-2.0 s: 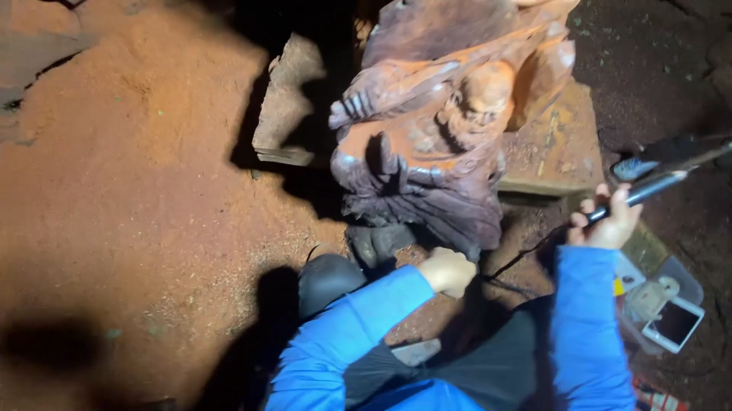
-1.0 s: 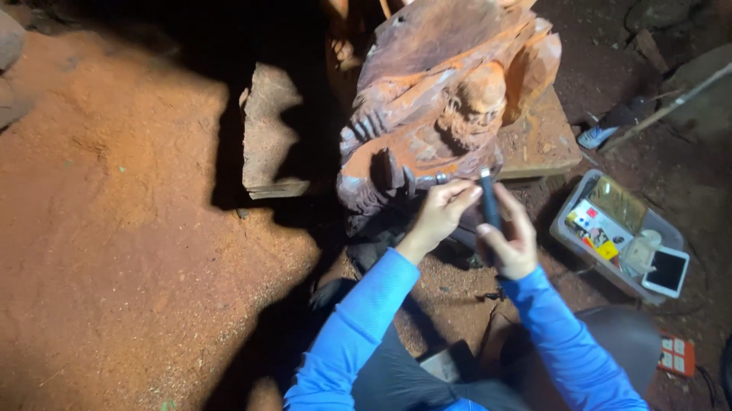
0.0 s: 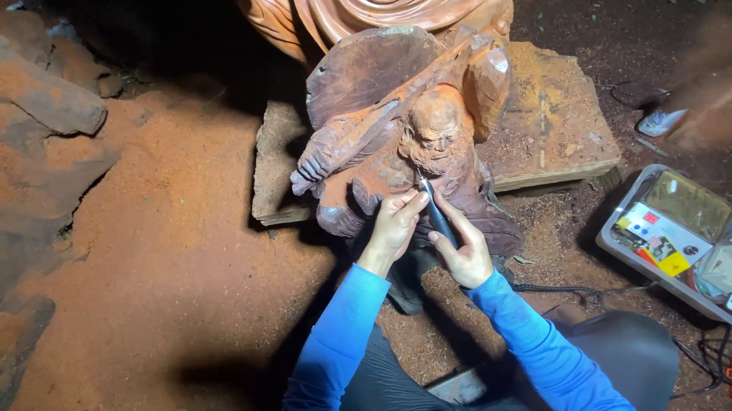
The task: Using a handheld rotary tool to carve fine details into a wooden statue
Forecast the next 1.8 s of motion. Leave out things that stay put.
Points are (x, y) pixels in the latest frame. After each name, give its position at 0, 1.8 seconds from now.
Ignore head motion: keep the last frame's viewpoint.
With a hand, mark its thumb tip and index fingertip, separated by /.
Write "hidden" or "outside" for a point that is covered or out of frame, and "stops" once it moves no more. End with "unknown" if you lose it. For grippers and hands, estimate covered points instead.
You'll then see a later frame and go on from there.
right hand: (433, 232)/(437, 196) (669, 250)/(673, 253)

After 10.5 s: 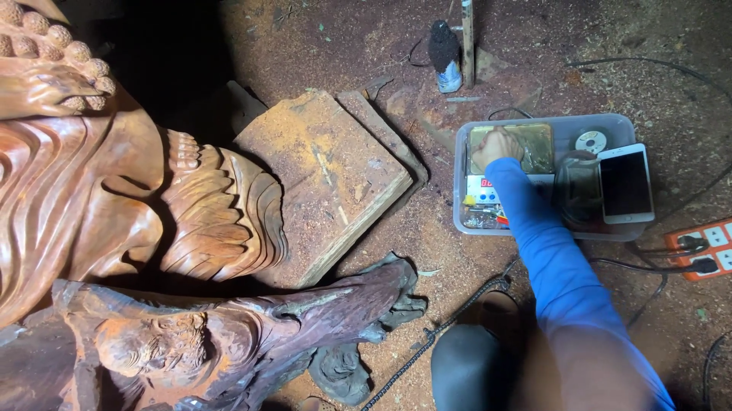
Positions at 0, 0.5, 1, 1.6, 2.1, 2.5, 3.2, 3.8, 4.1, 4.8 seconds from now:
black handheld rotary tool: hidden hidden outside outside (340, 390) (366, 342) (442, 315) (457, 359) (446, 362) (364, 410)
right hand: (480, 148)/(483, 151) (469, 184)/(466, 184) outside outside outside (408, 377)/(368, 350) (432, 277)/(426, 275) (493, 159)/(494, 169) (522, 155)/(517, 149) (504, 209)/(502, 209)

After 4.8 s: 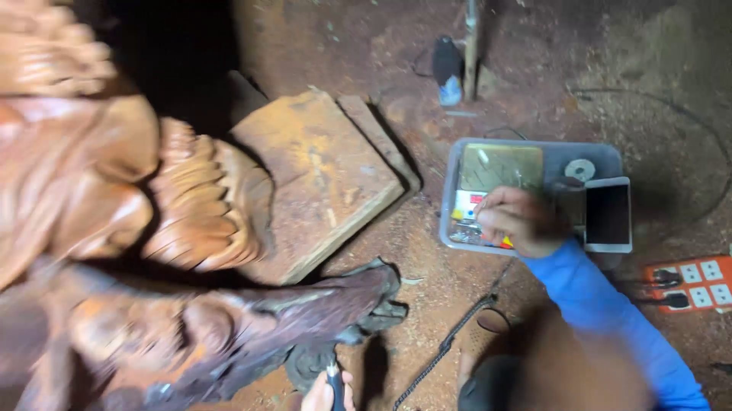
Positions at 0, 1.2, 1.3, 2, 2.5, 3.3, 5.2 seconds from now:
black handheld rotary tool: (336, 388) outside outside outside outside outside hidden
white smartphone: (607, 215) (607, 215) (607, 215) (607, 215) (607, 215) hidden (586, 213)
thin metal carving bit: (476, 209) outside outside outside outside outside hidden
left hand: (328, 377)/(352, 380) outside outside outside outside outside unknown
right hand: (481, 217)/(480, 217) outside outside outside outside/(226, 406) (239, 407)/(236, 387) (603, 201)/(610, 188)

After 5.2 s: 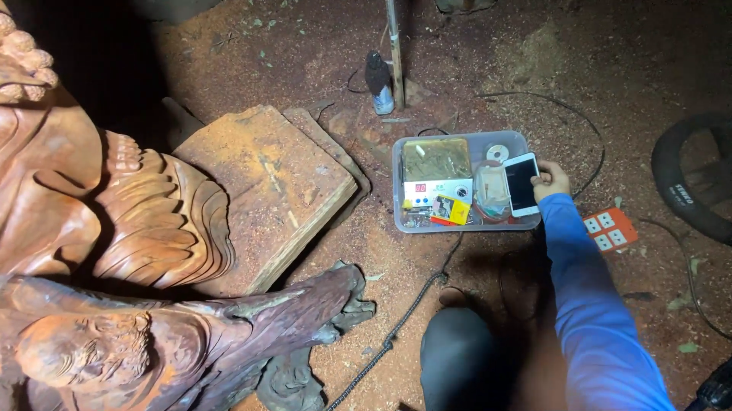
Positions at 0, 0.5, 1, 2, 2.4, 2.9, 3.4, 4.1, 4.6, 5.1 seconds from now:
black handheld rotary tool: hidden hidden hidden outside outside outside (173, 397) outside outside outside
thin metal carving bit: hidden hidden hidden outside (144, 409) outside (120, 375) (106, 390) (107, 392) (106, 405)
right hand: (533, 173)/(537, 160) (518, 175)/(529, 162) (459, 191)/(466, 190) unknown

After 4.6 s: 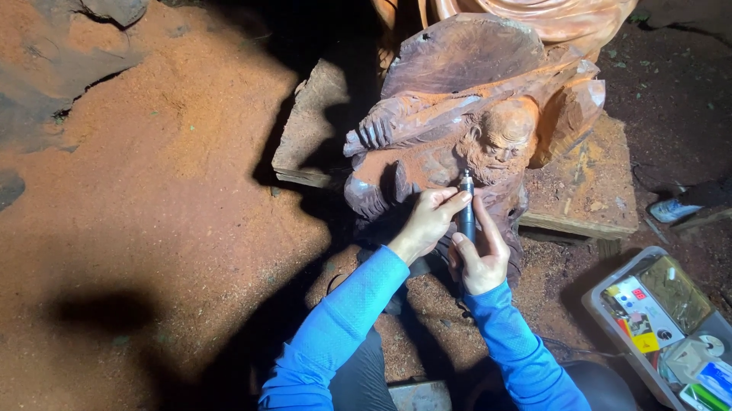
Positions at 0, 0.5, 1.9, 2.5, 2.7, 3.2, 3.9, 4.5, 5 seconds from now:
black handheld rotary tool: (467, 215) (471, 224) outside (573, 247) (491, 234) (474, 217) (473, 219) stops
thin metal carving bit: (467, 172) (469, 179) outside (595, 191) (485, 185) (468, 174) (474, 176) stops
left hand: (477, 191)/(478, 203) (481, 203)/(480, 210) outside (499, 253)/(505, 246) (490, 214)/(494, 225) (477, 189)/(481, 193) (486, 187)/(488, 200) (486, 192)/(489, 202) (486, 196)/(487, 210)
right hand: (457, 237)/(477, 204) (466, 254)/(483, 216) (705, 176)/(705, 178) (547, 266)/(599, 223) (486, 262)/(508, 217) (465, 237)/(483, 194) (463, 238)/(485, 200) (467, 246)/(489, 209) (470, 245)/(490, 208)

